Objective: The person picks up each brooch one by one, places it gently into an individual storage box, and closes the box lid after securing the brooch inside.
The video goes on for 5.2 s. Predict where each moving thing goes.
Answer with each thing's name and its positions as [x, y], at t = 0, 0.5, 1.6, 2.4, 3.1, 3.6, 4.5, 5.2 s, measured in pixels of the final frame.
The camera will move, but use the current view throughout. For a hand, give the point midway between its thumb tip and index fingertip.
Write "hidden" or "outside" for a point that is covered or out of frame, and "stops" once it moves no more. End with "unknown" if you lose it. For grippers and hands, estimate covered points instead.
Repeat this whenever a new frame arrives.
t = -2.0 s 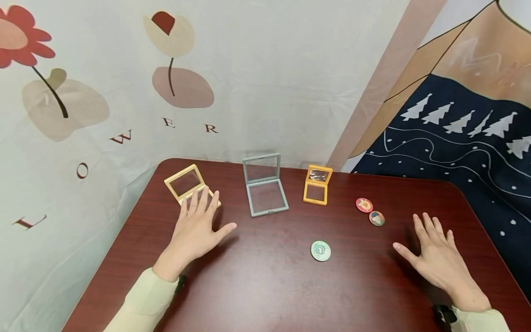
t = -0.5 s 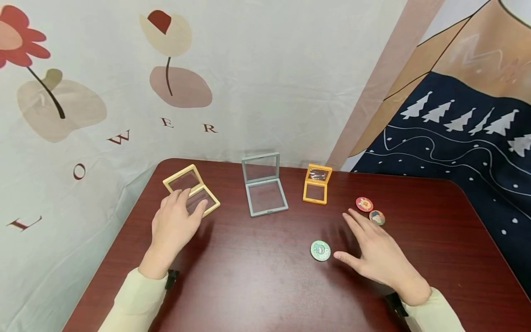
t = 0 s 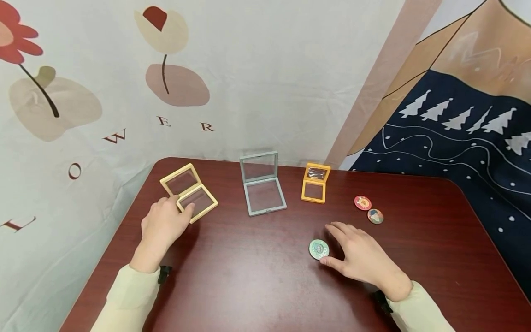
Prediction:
pale yellow storage box: [189, 193] [189, 193] [189, 193] [191, 197] [195, 204] [200, 209] [207, 219] [207, 222]
green round brooch: [319, 249] [319, 249] [318, 249] [309, 235] [291, 226] [281, 224] [246, 217] [223, 225]
left hand: [178, 201] [176, 215] [174, 216] [176, 223] [179, 230] [181, 235] [187, 245] [188, 247]
right hand: [317, 244] [309, 253] [310, 250] [298, 236] [281, 228] [270, 226] [235, 220] [213, 226]

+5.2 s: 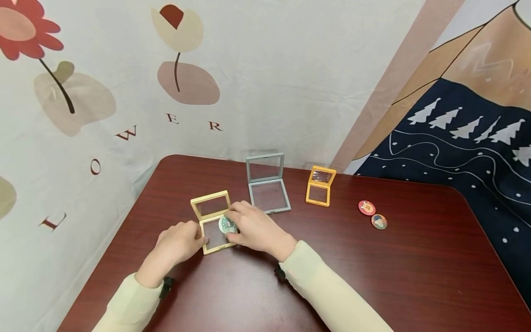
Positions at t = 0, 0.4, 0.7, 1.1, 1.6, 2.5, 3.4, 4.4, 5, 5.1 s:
pale yellow storage box: [213, 221] [217, 223] [217, 225] [220, 227] [221, 227] [221, 229] [222, 236] stops
green round brooch: [228, 225] [226, 231] [224, 235] stops
right hand: [218, 225] [216, 232] [216, 239] [216, 243] [217, 233] [222, 205] [227, 225] [228, 246] [231, 252] [232, 253]

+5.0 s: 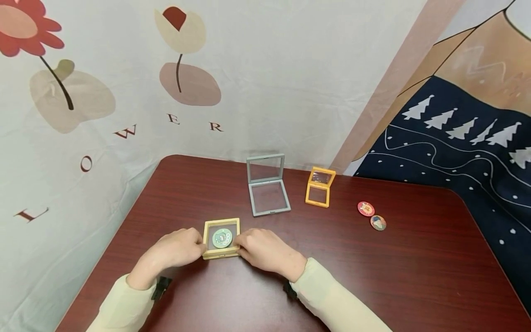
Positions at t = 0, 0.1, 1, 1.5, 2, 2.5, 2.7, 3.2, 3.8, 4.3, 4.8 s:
left hand: [192, 254] [191, 255] [191, 256] [190, 256] [190, 257] [192, 255] [194, 244] [222, 209] [234, 189] [244, 188] [244, 196]
right hand: [231, 252] [232, 253] [235, 257] [235, 257] [237, 247] [268, 224] [284, 219] [316, 213] [340, 205] [351, 203] [353, 206]

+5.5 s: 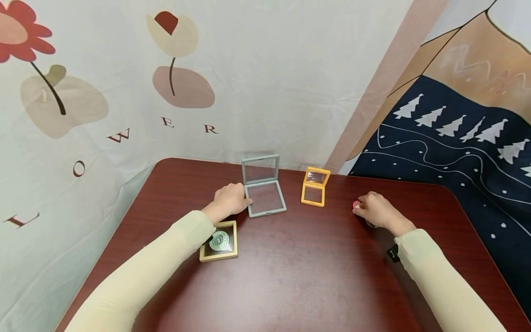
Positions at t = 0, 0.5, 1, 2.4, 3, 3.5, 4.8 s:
gray storage box: [263, 185] [264, 187] [265, 191] [270, 203] [272, 208] [276, 212] [278, 222]
red round brooch: [360, 207] [360, 205] [361, 200] [342, 199] [325, 201] [307, 209] [280, 230]
left hand: [239, 204] [242, 205] [243, 211] [245, 222] [247, 226] [250, 230] [250, 240]
right hand: [349, 205] [350, 206] [352, 200] [332, 199] [314, 203] [295, 209] [267, 231]

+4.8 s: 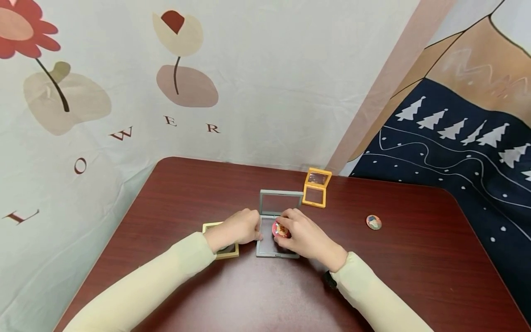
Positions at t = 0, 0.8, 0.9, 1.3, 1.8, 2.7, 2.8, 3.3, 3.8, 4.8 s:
gray storage box: [280, 222] [279, 223] [280, 223] [280, 223] [280, 223] [279, 224] [279, 224] [279, 228] [279, 230] [280, 234]
left hand: [251, 240] [252, 240] [252, 240] [252, 241] [252, 241] [252, 241] [252, 241] [249, 234] [248, 207] [247, 226]
right hand: [269, 231] [265, 237] [265, 237] [265, 238] [284, 213] [292, 197] [292, 198] [293, 203] [295, 207] [295, 222]

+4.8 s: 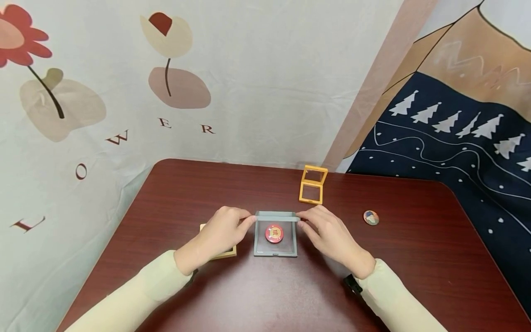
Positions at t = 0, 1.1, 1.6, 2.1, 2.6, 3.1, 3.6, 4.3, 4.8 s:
left hand: [243, 226] [242, 247] [243, 252] [242, 255] [242, 255] [239, 255] [240, 253] stops
right hand: [291, 220] [289, 243] [287, 250] [287, 254] [286, 256] [286, 257] [297, 246] [336, 225] [353, 215]

